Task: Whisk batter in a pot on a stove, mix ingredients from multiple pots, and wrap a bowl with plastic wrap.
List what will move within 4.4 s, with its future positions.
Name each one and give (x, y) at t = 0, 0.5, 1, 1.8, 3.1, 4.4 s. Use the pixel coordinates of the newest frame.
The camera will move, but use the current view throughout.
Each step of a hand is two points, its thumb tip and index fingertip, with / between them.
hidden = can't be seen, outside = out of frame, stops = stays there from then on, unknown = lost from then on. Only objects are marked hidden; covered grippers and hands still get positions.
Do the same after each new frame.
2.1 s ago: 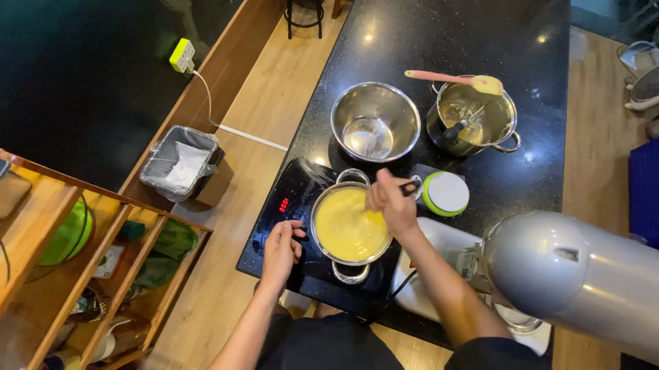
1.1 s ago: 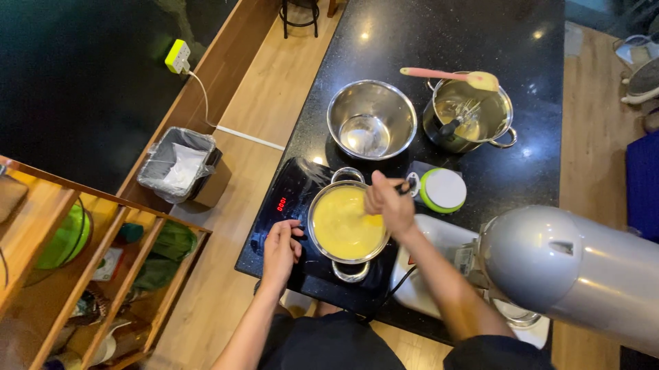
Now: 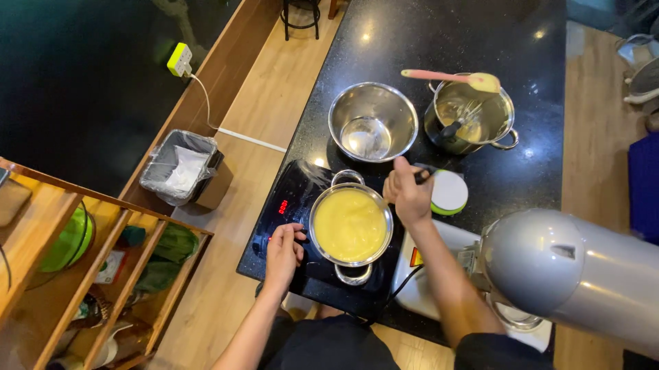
small steel pot with two handles: (351, 225) (351, 225) (351, 225) (351, 225) (351, 225) (461, 293)
wire whisk with black handle: (391, 193) (395, 194) (388, 193) (381, 203) (419, 212) (517, 321)
left hand: (289, 227)/(301, 228) (292, 229)/(304, 229) (289, 230)/(300, 231) (296, 228)/(308, 226) (300, 211)/(309, 195) (418, 241)/(406, 255)
right hand: (401, 160)/(407, 194) (410, 158)/(415, 192) (398, 158)/(405, 190) (391, 173)/(397, 197) (442, 193)/(436, 222) (570, 324)/(535, 344)

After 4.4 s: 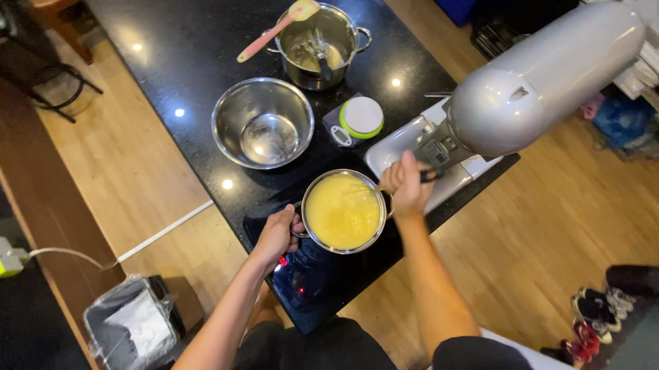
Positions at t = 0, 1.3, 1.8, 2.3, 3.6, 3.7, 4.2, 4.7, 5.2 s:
small steel pot with two handles: (344, 212) (303, 205) (303, 204) (308, 205) (316, 202) (313, 206) (310, 202) (305, 210) (305, 207)
wire whisk with black handle: (388, 186) (346, 191) (349, 192) (360, 193) (352, 203) (371, 202) (359, 206) (346, 207) (341, 202)
left hand: (290, 204)/(294, 224) (269, 183)/(265, 201) (267, 183)/(265, 200) (269, 192)/(267, 209) (279, 175)/(278, 194) stops
right hand: (410, 154)/(410, 187) (374, 169)/(367, 195) (375, 172)/(369, 198) (390, 172)/(384, 200) (378, 178)/(373, 203) (395, 176)/(392, 203) (381, 174)/(383, 196) (362, 182)/(366, 211) (366, 178)/(364, 204)

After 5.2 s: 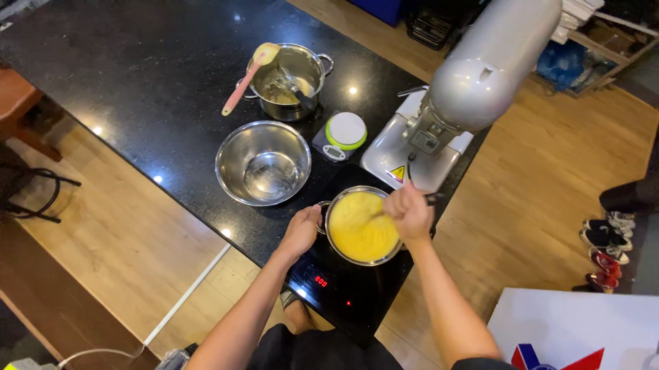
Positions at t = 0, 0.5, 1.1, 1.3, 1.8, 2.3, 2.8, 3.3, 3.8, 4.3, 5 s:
small steel pot with two handles: (364, 226) (361, 224) (358, 212) (358, 212) (358, 212) (353, 222) (356, 227) (365, 223) stops
wire whisk with black handle: (391, 212) (390, 203) (387, 212) (386, 199) (393, 202) (395, 198) (405, 196) (416, 201) (416, 202) (417, 204) (399, 214)
left hand: (317, 205)/(319, 225) (313, 203)/(315, 223) (302, 197)/(299, 205) (326, 286)/(322, 272) (295, 259)/(299, 253) (300, 233)/(315, 251) (302, 230)/(308, 244) (315, 231)/(319, 242) (317, 230)/(324, 241) (319, 231)/(328, 244) (318, 240)/(327, 244)
right hand: (409, 184)/(413, 208) (409, 178)/(406, 205) (393, 178)/(403, 202) (403, 170)/(404, 196) (415, 172)/(412, 201) (413, 166)/(413, 196) (425, 165)/(425, 197) (443, 166)/(441, 195) (439, 170)/(443, 198) (438, 170)/(443, 195) (412, 183)/(417, 204)

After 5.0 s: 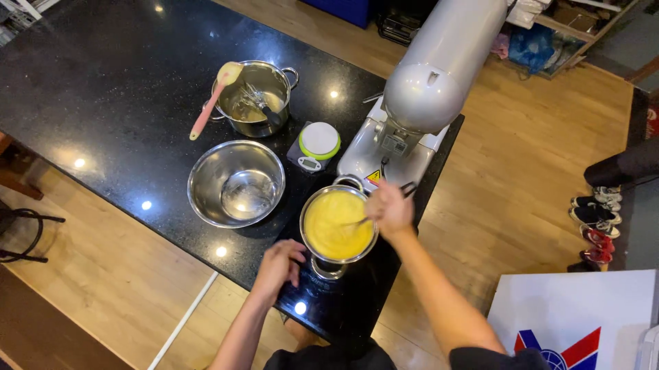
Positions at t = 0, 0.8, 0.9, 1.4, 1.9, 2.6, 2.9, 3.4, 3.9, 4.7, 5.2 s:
small steel pot with two handles: (339, 224) (339, 220) (337, 221) (334, 222) (338, 229) (342, 227) (344, 228) (341, 225) (290, 189) (234, 139) (233, 133)
wire whisk with black handle: (373, 214) (378, 208) (393, 189) (384, 188) (395, 223) (384, 234) (383, 236) (396, 241) (362, 204) (306, 232) (309, 226)
left hand: (294, 246)/(305, 250) (290, 205)/(295, 223) (287, 207)/(294, 225) (284, 206)/(289, 224) (295, 206)/(300, 218) (306, 194)/(306, 211) (309, 194)/(306, 212) (305, 191)/(305, 209) (240, 158)/(244, 176) (195, 135)/(191, 137) (176, 138)/(179, 139)
right hand: (383, 181)/(390, 202) (384, 170)/(398, 192) (412, 156)/(415, 184) (398, 154)/(404, 183) (407, 186)/(411, 211) (423, 226)/(407, 246) (416, 217)/(403, 237) (439, 245)/(413, 240) (378, 197)/(351, 197) (296, 232)/(285, 232) (296, 226)/(290, 225)

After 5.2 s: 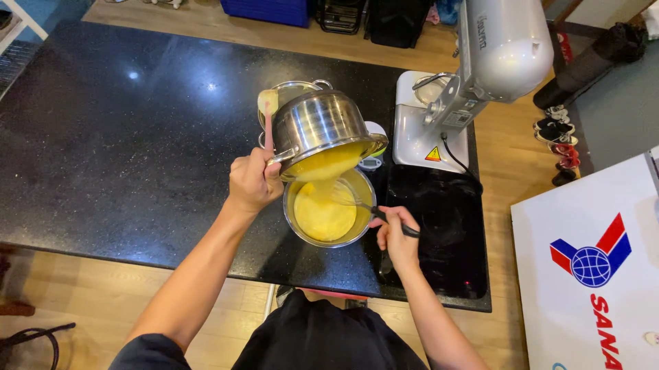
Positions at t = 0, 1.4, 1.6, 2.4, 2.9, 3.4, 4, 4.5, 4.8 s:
small steel pot with two handles: (324, 137) (296, 166) (291, 165) (320, 159) (324, 167) (337, 172) (343, 167) (332, 158) (318, 152)
wire whisk with black handle: (373, 211) (362, 219) stops
spatula with pink handle: (269, 123) (255, 112) (248, 93) (350, 162) (384, 178) (397, 191) (404, 192) (366, 211) (369, 212)
left hand: (280, 158)/(273, 160) (263, 187)/(263, 194) (258, 184)/(259, 191) (285, 147)/(283, 158) (302, 175)/(294, 179) (316, 182)/(307, 187) (316, 180)/(308, 184) (302, 172)/(297, 177) (292, 163)/(286, 168)
right hand: (393, 209)/(382, 211) (258, 138)/(273, 134) (254, 107)/(274, 111) (366, 173)/(370, 167) (391, 189)/(395, 183) (402, 194)/(408, 192) (410, 201)/(415, 202) (383, 218)/(389, 218) (393, 224)/(397, 223)

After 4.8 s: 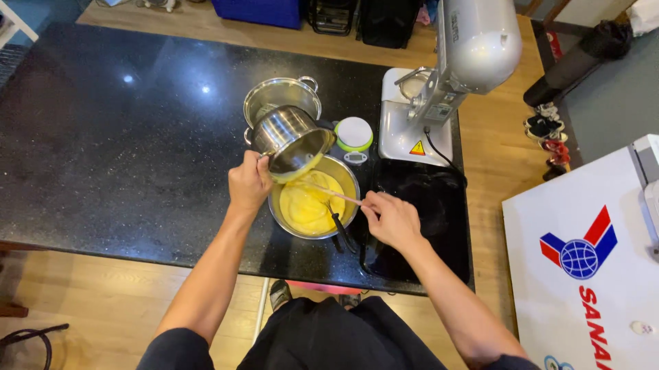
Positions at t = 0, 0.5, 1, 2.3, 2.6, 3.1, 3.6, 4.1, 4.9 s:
small steel pot with two handles: (290, 144) (298, 144) (293, 144) (296, 147) (287, 145) (267, 131) (279, 133) (275, 136) (287, 150)
spatula with pink handle: (332, 192) (326, 189) (338, 177) (335, 202) (353, 182) (335, 183) (284, 159) (327, 162) (297, 144)
left hand: (266, 154)/(261, 160) (265, 156)/(264, 164) (261, 156)/(261, 162) (267, 154)/(264, 161) (239, 141)/(242, 156) (210, 138)/(235, 142) (225, 135)/(239, 150) (223, 139)/(236, 154) (237, 137)/(249, 151)
right hand: (364, 208)/(368, 207) (345, 202)/(347, 203) (361, 197)/(374, 200) (364, 211)/(368, 208) (382, 196)/(390, 195) (357, 193)/(371, 191) (304, 185)/(309, 177) (363, 185)/(362, 177) (323, 149)/(313, 143)

